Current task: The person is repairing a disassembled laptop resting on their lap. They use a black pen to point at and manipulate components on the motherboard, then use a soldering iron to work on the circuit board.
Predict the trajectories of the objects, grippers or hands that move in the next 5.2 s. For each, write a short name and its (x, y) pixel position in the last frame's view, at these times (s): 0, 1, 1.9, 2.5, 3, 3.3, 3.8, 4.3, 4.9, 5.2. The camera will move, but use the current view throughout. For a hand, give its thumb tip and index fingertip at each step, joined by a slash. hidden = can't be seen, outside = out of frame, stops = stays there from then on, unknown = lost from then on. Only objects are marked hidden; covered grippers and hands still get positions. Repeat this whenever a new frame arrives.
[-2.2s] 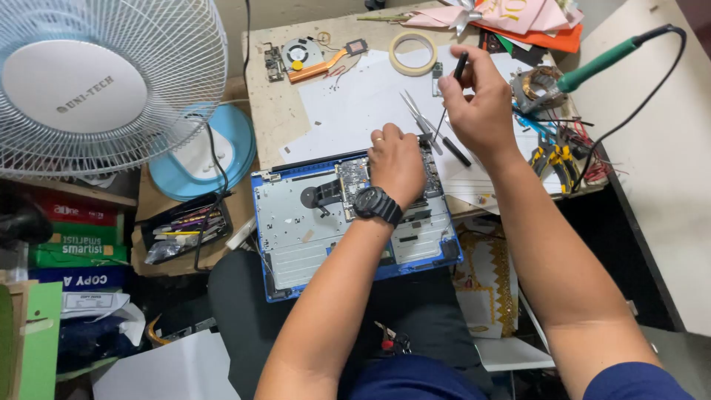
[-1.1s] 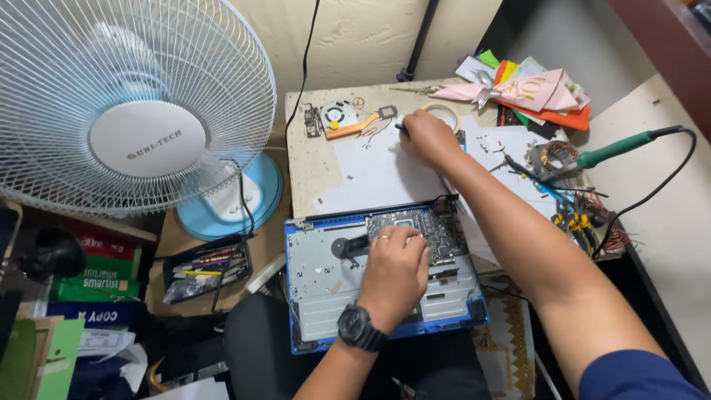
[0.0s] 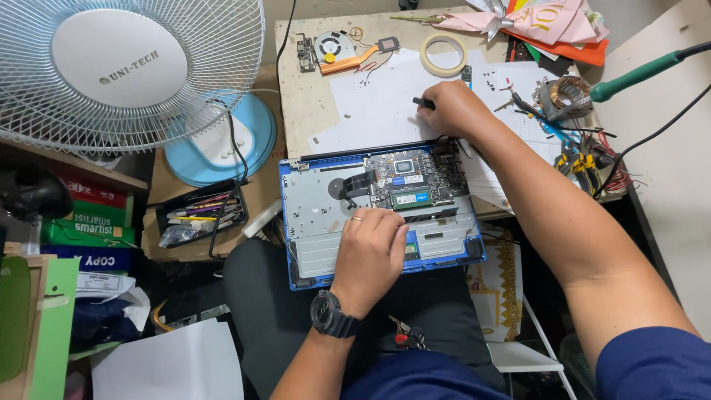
black pen-style precision screwdriver: (425, 103) (420, 107) (412, 150) (410, 150) (407, 149) (410, 148) (415, 147) (420, 145) (434, 136) (421, 148)
left hand: (404, 229)/(402, 227) (399, 233)/(396, 231) (393, 236)/(389, 233) (392, 238)/(388, 236) (393, 238)/(389, 236) (393, 239)/(389, 237) (394, 239)/(390, 235) (396, 240)/(391, 238) (402, 235)/(398, 230) (407, 226)/(403, 220)
right hand: (421, 113)/(425, 108) (425, 114)/(432, 113) (411, 157)/(415, 147) (409, 157)/(413, 149) (408, 155)/(415, 148) (408, 152)/(411, 150) (413, 159)/(412, 157) (414, 152)/(411, 144) (422, 144)/(421, 137) (414, 156)/(411, 146)

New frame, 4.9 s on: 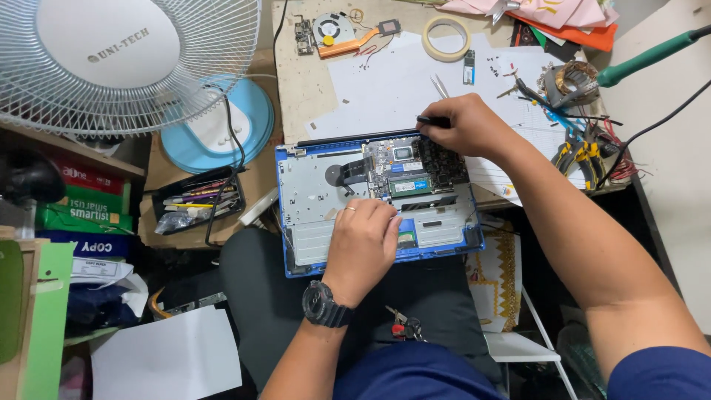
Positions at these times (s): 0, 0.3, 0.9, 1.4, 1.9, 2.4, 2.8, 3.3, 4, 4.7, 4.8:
black pen-style precision screwdriver: (433, 121) (419, 134) (419, 130) (419, 126) hidden hidden hidden hidden (434, 88) (447, 99) (445, 101)
left hand: (399, 222)/(395, 217) (403, 212)/(400, 207) (401, 210)/(398, 208) (397, 213)/(394, 211) (399, 210)/(397, 208) (395, 190)/(394, 177) stops
right hand: (421, 130)/(420, 123) (412, 142)/(410, 131) (406, 140)/(408, 138) (417, 132)/(415, 124) (415, 139)/(417, 137) (412, 148)/(417, 149) (411, 148)/(415, 145) (406, 146)/(409, 143) (431, 103)/(426, 98) (423, 117)/(431, 104) (422, 120)/(430, 109)

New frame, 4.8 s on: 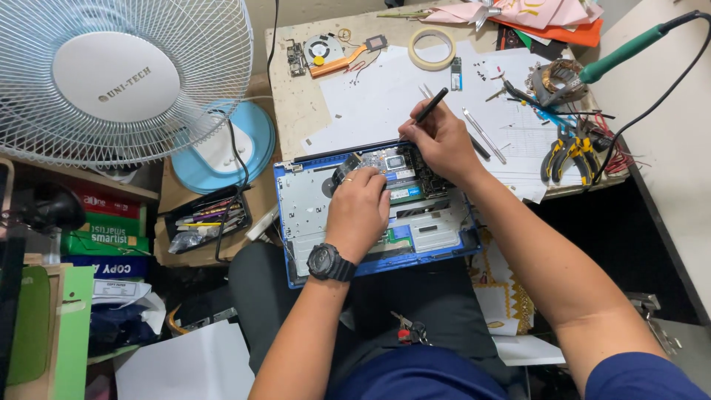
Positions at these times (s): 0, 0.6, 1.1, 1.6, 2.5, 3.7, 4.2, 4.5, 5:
black pen-style precision screwdriver: (429, 108) (420, 114) (403, 113) (407, 111) (400, 133) (410, 119) (409, 115) (413, 113) (416, 58)
left hand: (388, 194)/(384, 184) (389, 192)/(384, 183) (392, 188)/(388, 179) (410, 124)/(398, 120) (396, 140)/(373, 102) (357, 208)/(347, 194) (355, 206)/(347, 193) (350, 205)/(344, 191) (346, 199)/(340, 181)
right hand: (408, 127)/(415, 116) (403, 133)/(408, 124) (391, 135)/(400, 114) (395, 135)/(396, 112) (400, 124)/(392, 109) (402, 125)/(401, 104) (400, 128)/(404, 96) (403, 129)/(401, 118) (409, 67)/(411, 65)

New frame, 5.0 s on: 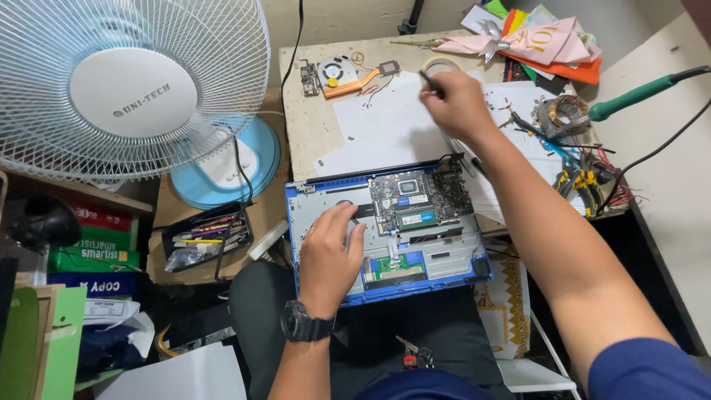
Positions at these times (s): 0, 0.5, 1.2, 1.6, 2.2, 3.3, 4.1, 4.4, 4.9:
black pen-style precision screwdriver: (432, 84) (397, 80) (414, 135) (431, 125) (479, 126) (457, 163) (432, 162) (402, 171) hidden
left hand: (361, 226)/(355, 207) (359, 227)/(353, 211) (363, 228)/(357, 213) (413, 178)/(410, 167) (444, 152)/(451, 149) (436, 154)/(442, 164) (414, 228)/(402, 205) (378, 237)/(340, 201) (365, 244)/(338, 211)
right hand: (424, 93)/(426, 91) (398, 87)/(402, 86) (419, 146)/(424, 134) (422, 146)/(427, 138) (459, 151)/(468, 141) (454, 166)/(455, 158) (431, 168)/(431, 162) (404, 179)/(402, 171) (373, 186)/(377, 177)

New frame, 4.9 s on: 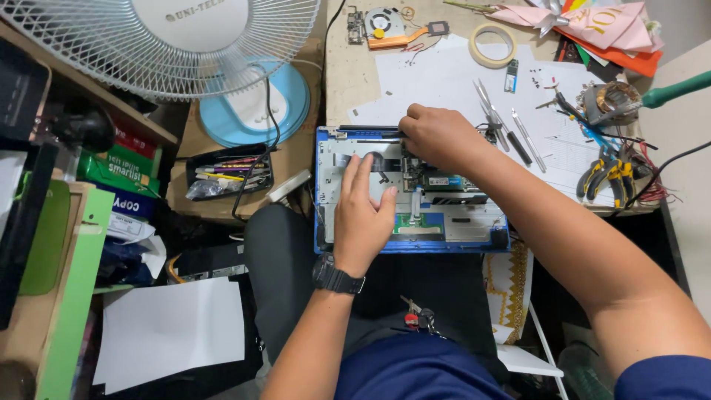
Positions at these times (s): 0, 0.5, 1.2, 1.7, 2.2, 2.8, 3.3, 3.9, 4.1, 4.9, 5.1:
black pen-style precision screwdriver: hidden hidden (404, 125) (390, 138) (385, 143) (393, 144) (418, 110) (462, 91) (457, 103) (440, 113) (441, 111)
left hand: (392, 190)/(370, 156) (386, 191)/(368, 160) (387, 191)/(369, 163) (386, 190)/(370, 163) (387, 191)/(371, 164) (387, 191)/(371, 164) (388, 191)/(372, 165) (402, 163)/(392, 140) (409, 153)/(401, 131) (403, 153)/(405, 134) (400, 149)/(405, 134)
right hand: (405, 141)/(410, 133) (412, 136)/(414, 133) (406, 135)/(411, 129) (413, 136)/(414, 134) (407, 140)/(411, 139) (417, 143)/(417, 141) (422, 129)/(417, 114) (440, 105)/(451, 91) (434, 114)/(448, 103) (419, 121)/(428, 117) (420, 120)/(428, 117)

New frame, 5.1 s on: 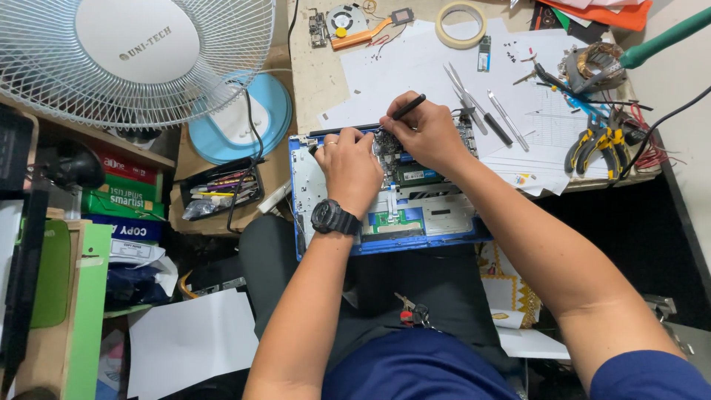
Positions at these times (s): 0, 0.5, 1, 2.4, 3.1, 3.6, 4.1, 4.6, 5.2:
black pen-style precision screwdriver: (404, 110) (405, 109) (393, 109) (369, 113) (375, 105) (550, 140) (541, 143) (528, 151) hidden
left hand: (370, 153)/(374, 137) (366, 155)/(373, 139) (368, 147)/(367, 129) (316, 185)/(311, 164) (319, 204)/(314, 189) (370, 210)/(361, 187) (365, 214)/(359, 190) (348, 219)/(344, 202) (287, 229)/(284, 219)
right hand: (384, 122)/(393, 118) (384, 122)/(391, 117) (380, 121)/(387, 116) (369, 111)/(350, 84) (382, 107)/(368, 84) (562, 156)/(558, 147) (537, 163)/(537, 151) (409, 111)/(405, 101) (350, 38)/(342, 30)

